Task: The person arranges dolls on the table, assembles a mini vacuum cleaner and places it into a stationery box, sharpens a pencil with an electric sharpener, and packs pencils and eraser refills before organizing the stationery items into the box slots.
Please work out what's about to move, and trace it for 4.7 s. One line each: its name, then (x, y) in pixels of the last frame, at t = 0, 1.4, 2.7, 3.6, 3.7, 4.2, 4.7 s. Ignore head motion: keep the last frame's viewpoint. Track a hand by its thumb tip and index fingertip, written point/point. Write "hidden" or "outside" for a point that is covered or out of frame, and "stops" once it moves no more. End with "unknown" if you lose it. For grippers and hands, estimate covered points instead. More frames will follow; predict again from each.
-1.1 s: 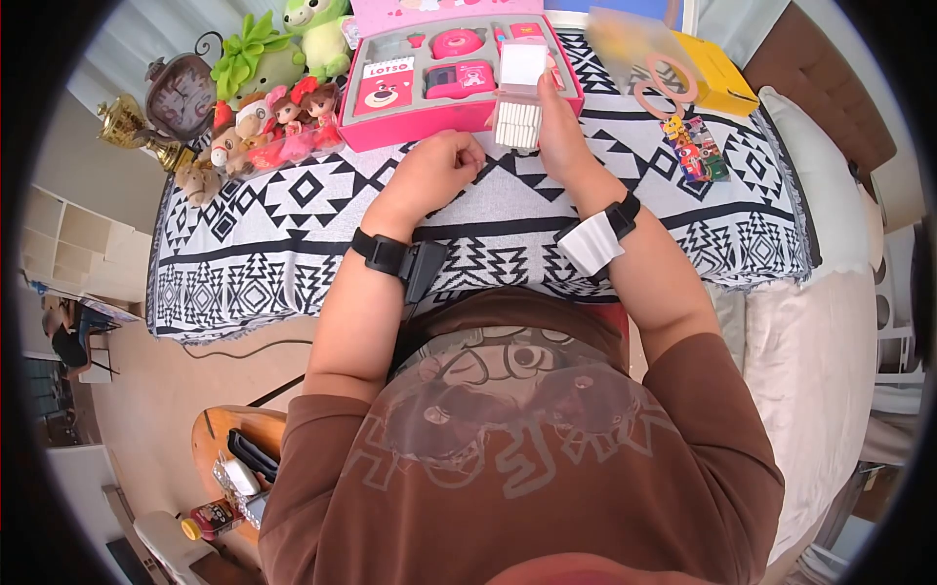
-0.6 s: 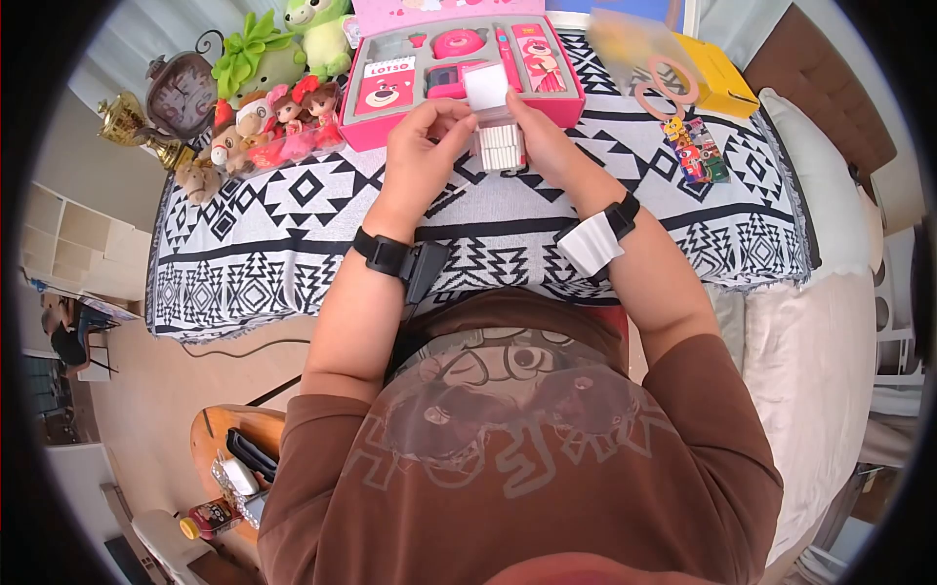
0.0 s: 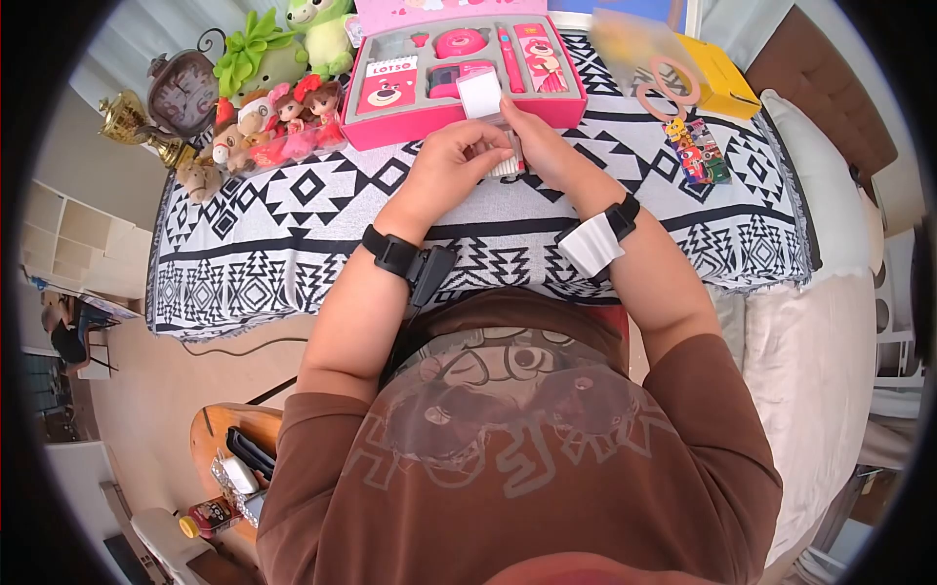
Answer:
small clear box of white eraser refills with pink label: (505, 155) (516, 124) (499, 155) (504, 133) (507, 131) (508, 119) (502, 130)
left hand: (505, 157)/(505, 149) (471, 152)/(468, 147) (497, 145)/(492, 130) (490, 139)/(483, 101) (490, 138)/(481, 101) (497, 155)/(494, 108) (479, 129)/(493, 123)
right hand: (505, 96)/(471, 121) (541, 75)/(494, 92) (502, 97)/(467, 124) (498, 104)/(481, 106) (498, 106)/(484, 100) (508, 93)/(492, 84) (501, 100)/(488, 103)

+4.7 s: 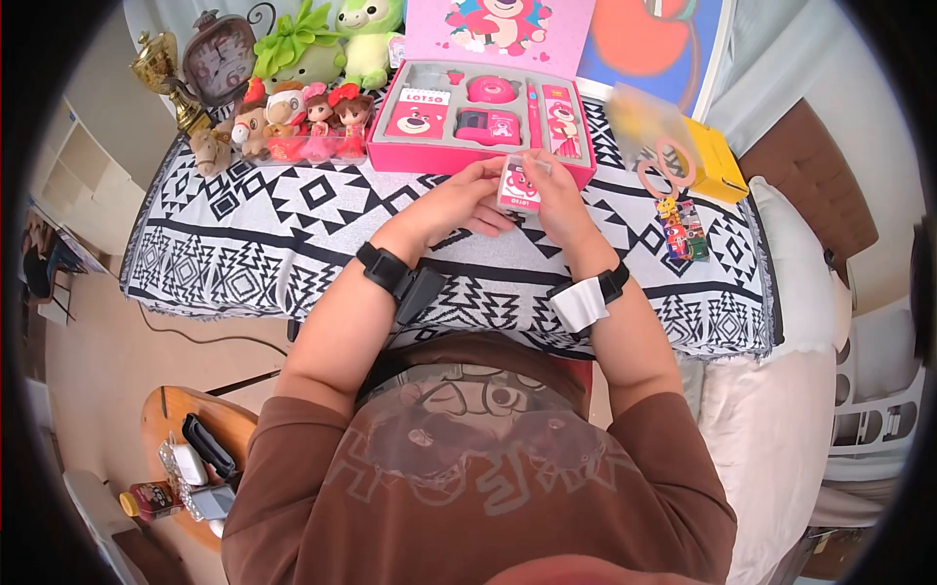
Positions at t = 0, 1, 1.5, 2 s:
small clear box of white eraser refills with pink label: (520, 184) (508, 171) (505, 168) (502, 184)
left hand: (501, 179)/(511, 175) (489, 156)/(489, 138) (485, 156)/(486, 140) (486, 172)/(484, 121)
right hand: (526, 157)/(512, 157) (507, 168)/(501, 163) (505, 169)/(507, 164) (494, 188)/(496, 159)

